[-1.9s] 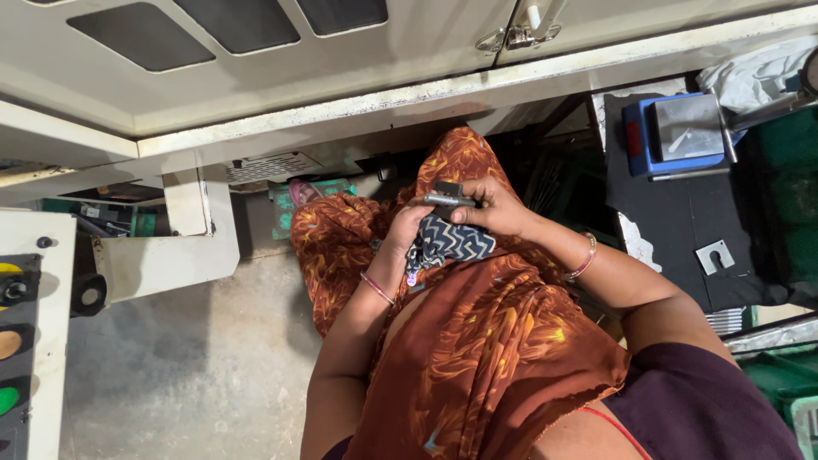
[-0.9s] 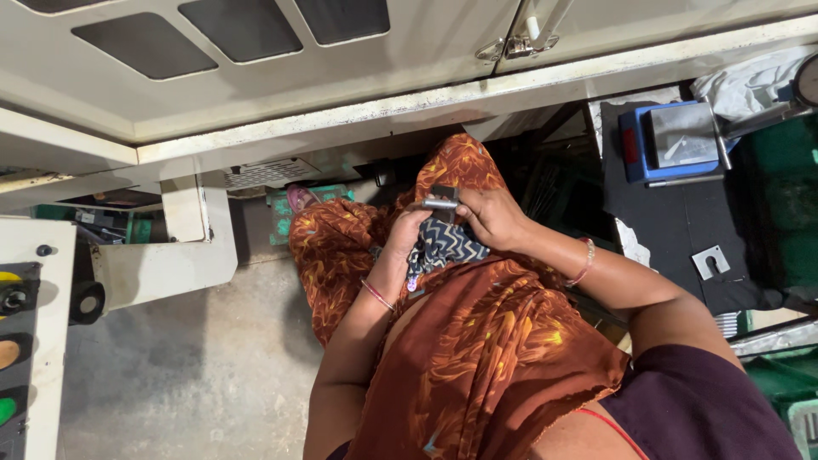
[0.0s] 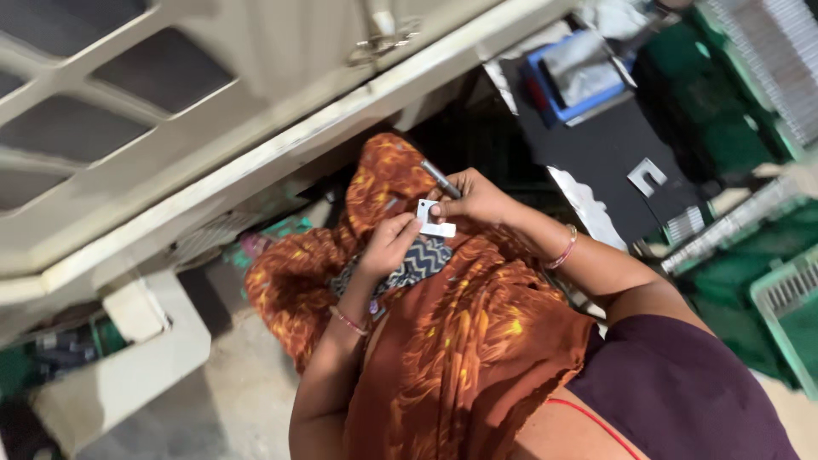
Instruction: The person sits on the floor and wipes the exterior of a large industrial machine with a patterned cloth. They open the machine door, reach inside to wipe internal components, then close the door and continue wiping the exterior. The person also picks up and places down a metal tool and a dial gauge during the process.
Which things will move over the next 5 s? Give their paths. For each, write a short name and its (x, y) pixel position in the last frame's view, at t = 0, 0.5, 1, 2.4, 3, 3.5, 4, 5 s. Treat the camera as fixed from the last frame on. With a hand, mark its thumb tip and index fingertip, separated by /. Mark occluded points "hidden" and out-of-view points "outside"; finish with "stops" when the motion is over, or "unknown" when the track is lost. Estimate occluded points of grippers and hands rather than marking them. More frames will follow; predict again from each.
navy zigzag patterned cloth: (412, 261) (413, 256) (412, 252) (392, 249) (396, 256) (404, 255) (382, 261) (377, 263)
machined steel rod: (441, 179) (691, 118) (653, 151) (363, 212) (358, 229) (372, 228) (488, 183) outside
small notched metal gauge plate: (433, 218) (647, 127) stops
U-slotted metal gauge plate: (647, 176) (647, 176) hidden (373, 207) (379, 205) (387, 202) (364, 218) (361, 221)
left hand: (415, 221)/(427, 226) (405, 218)/(417, 226) (403, 214)/(417, 221) (354, 218)/(369, 219) (368, 224)/(382, 225) (375, 222)/(385, 217) (360, 225)/(383, 233) (354, 224)/(370, 236)
right hand: (438, 211)/(434, 204) (660, 140)/(682, 138) (637, 186)/(664, 159) (378, 216)/(364, 210) (374, 227)/(366, 225) (377, 247)/(377, 228) (491, 196)/(496, 191) outside

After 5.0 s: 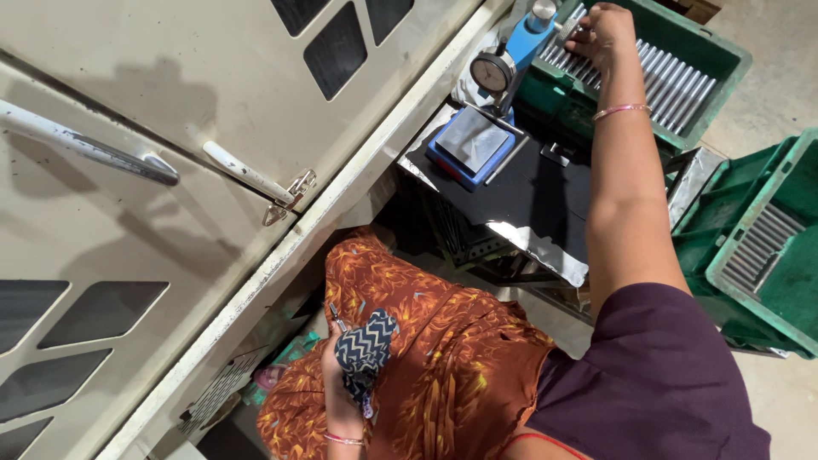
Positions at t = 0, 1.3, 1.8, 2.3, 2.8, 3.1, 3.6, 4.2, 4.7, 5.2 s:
navy zigzag patterned cloth: (364, 351) (327, 299) (461, 198) (509, 138) (495, 136) (516, 163) (509, 154) (475, 165) (279, 279) (42, 273)
U-slotted metal gauge plate: (336, 318) hidden (594, 171) stops
left hand: (332, 323)/(350, 329) (285, 291)/(319, 268) (400, 318)/(390, 255) outside outside outside outside (364, 458)/(365, 422) (275, 294)/(287, 273) (92, 278)/(26, 263)
right hand: (590, 4)/outside (539, 180)/(550, 144) (464, 204)/(462, 167) (485, 148)/(490, 114) (465, 154)/(477, 116) (455, 169)/(488, 128) (445, 156)/(470, 123) (455, 169)/(454, 144) (328, 367)/(283, 306) (247, 173)/(239, 130)

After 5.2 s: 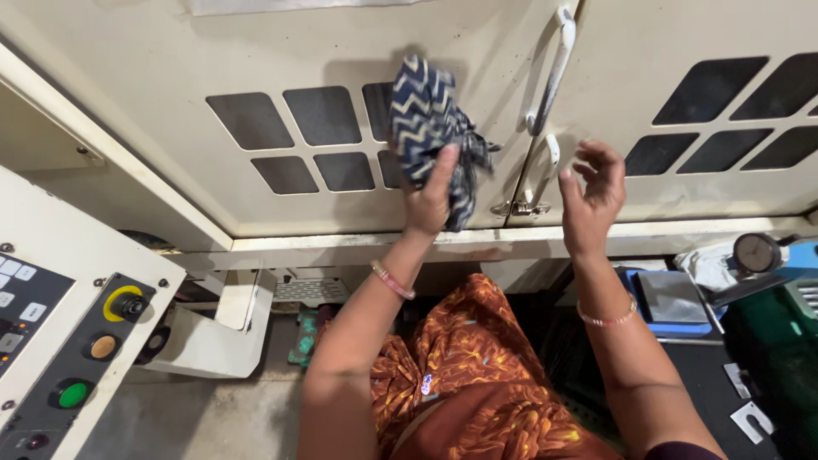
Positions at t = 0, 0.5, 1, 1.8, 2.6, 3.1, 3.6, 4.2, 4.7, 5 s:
navy zigzag patterned cloth: (435, 134) (547, 90) (535, 91) stops
left hand: (452, 154)/(429, 125) (576, 118)/(536, 49) (556, 110)/(531, 54) (550, 117)/(534, 64) stops
right hand: (552, 175)/(572, 153) (543, 154)/(562, 132) (540, 143)/(532, 139) (544, 139)/(529, 138) (544, 138)/(529, 146) stops

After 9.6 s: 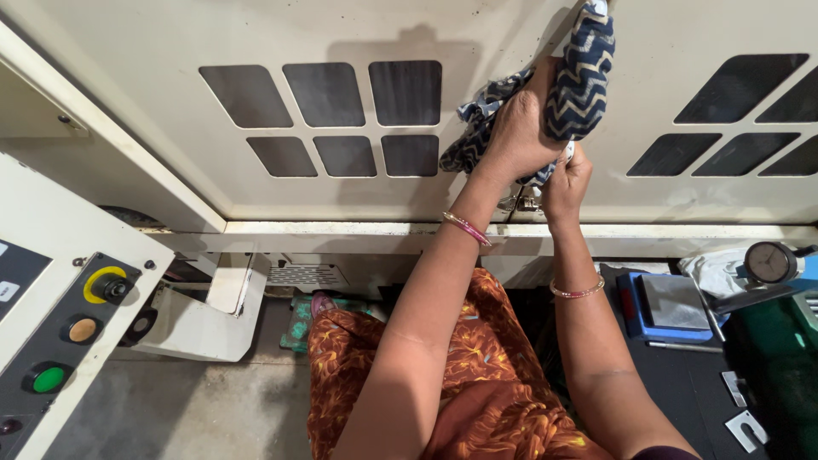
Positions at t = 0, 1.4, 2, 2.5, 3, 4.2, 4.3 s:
right hand: (559, 143)/(544, 146) (558, 145)/(543, 149) (556, 144)/(542, 146) (558, 145)/(541, 150) (559, 168)/(576, 148) (556, 175)/(569, 147) (556, 173)/(568, 151)

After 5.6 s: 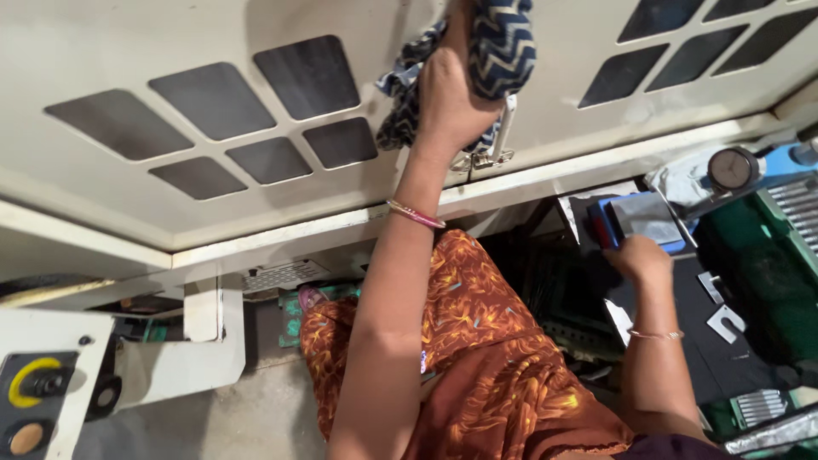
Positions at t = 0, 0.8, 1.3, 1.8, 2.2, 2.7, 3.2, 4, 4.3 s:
navy zigzag patterned cloth: (488, 61) (488, 51) (494, 43) (502, 38) (495, 33) (489, 30) (494, 28) (474, 164) (463, 221)
plain steel rod: (683, 257) (646, 267) (655, 280) (700, 274) (566, 227) (486, 169) (483, 174) hidden hidden
left hand: (509, 85)/(469, 3) (518, 45)/outside (523, 69)/outside (523, 69)/outside (516, 66)/outside (509, 63)/outside (514, 62)/outside (551, 273)/(544, 214) (528, 328)/(522, 278)
right hand: (602, 250)/(613, 254) (636, 261)/(646, 277) (645, 274)/(650, 286) (705, 266)/(683, 261) (604, 172)/(545, 165) (543, 104)/(509, 127) (542, 106)/(511, 128) (549, 131)/(519, 153) (553, 127)/(520, 147)

